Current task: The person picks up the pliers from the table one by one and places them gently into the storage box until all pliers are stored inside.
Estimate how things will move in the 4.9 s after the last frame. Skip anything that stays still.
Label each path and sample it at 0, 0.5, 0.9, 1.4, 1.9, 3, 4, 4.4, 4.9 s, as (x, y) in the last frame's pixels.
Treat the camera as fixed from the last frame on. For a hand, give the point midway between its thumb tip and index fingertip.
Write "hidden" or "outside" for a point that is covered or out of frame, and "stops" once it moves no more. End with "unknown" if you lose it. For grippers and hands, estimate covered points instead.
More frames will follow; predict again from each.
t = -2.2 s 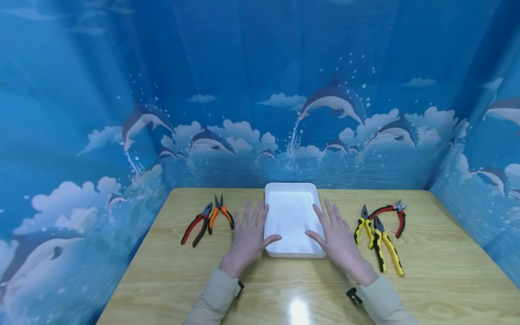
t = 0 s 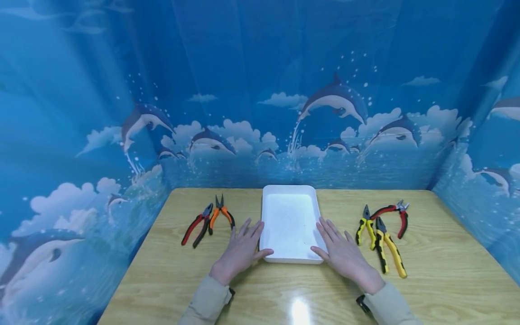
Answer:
orange and black needle-nose pliers: (220, 210) (220, 210) (220, 210) (220, 204) (220, 204) (223, 210) (226, 211) (229, 214) (232, 217)

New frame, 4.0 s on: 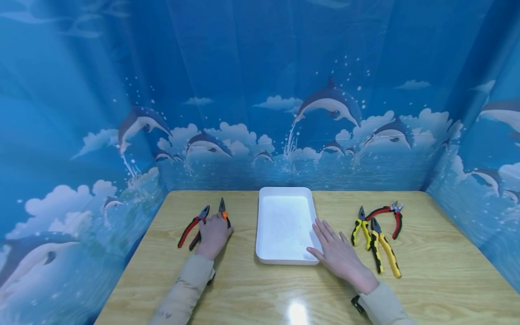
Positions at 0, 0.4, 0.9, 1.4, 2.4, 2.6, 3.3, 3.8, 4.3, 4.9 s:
orange and black needle-nose pliers: (223, 213) (226, 216) (229, 218) (232, 221) (237, 229) (238, 231) (237, 232) (236, 232) (234, 223) (237, 220)
left hand: (225, 222) (227, 225) (230, 227) (233, 231) (238, 240) (238, 243) (238, 247) (235, 242) (233, 230) (236, 226)

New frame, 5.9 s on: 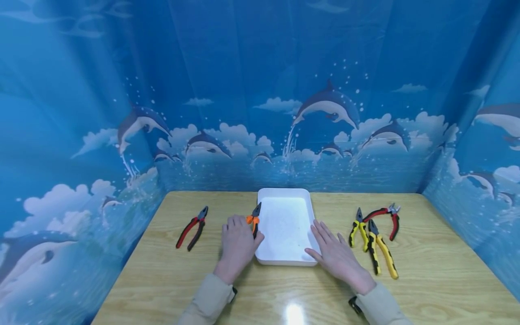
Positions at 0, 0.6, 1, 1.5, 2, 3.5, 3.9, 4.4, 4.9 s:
orange and black needle-nose pliers: (253, 220) (267, 225) (271, 229) (275, 232) (276, 232) (269, 236) stops
left hand: (251, 228) (264, 232) (269, 234) (274, 240) (275, 241) (280, 233) (272, 230) (245, 220) (217, 217)

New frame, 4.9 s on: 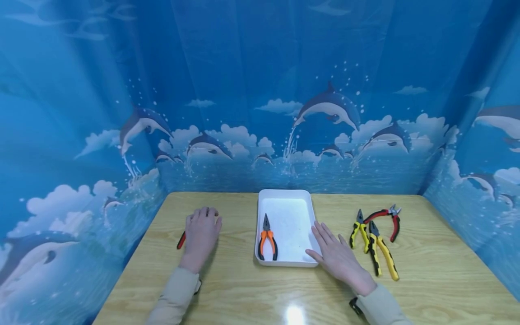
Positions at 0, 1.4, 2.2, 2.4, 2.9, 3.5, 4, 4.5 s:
red and black combination pliers: (186, 236) (199, 225) (207, 228) (210, 229) (217, 230) (225, 232) (231, 233) (233, 234)
left hand: (218, 217) (197, 236) (205, 238) (208, 239) (216, 241) (224, 243) (230, 245) (234, 247)

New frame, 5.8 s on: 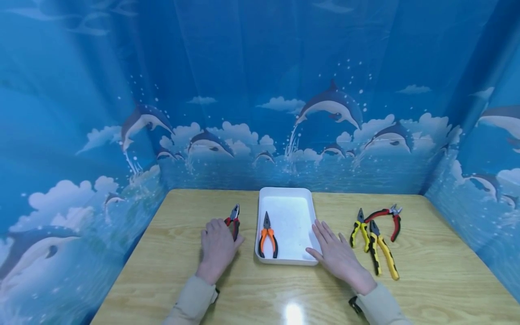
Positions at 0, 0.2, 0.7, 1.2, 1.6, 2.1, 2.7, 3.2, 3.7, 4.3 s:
red and black combination pliers: (232, 223) (235, 222) (255, 220) (274, 221) (282, 227) (286, 230) stops
left hand: (232, 233) (234, 233) (254, 228) (270, 229) (279, 233) (284, 236) (286, 242) (293, 236) (297, 242) (293, 237)

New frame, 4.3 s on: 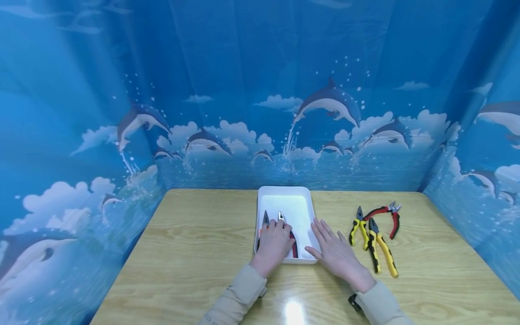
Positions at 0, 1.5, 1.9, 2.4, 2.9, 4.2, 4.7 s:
small yellow and black pliers: (359, 225) (359, 225) (359, 225) (359, 225) (355, 223) (350, 225) (344, 226)

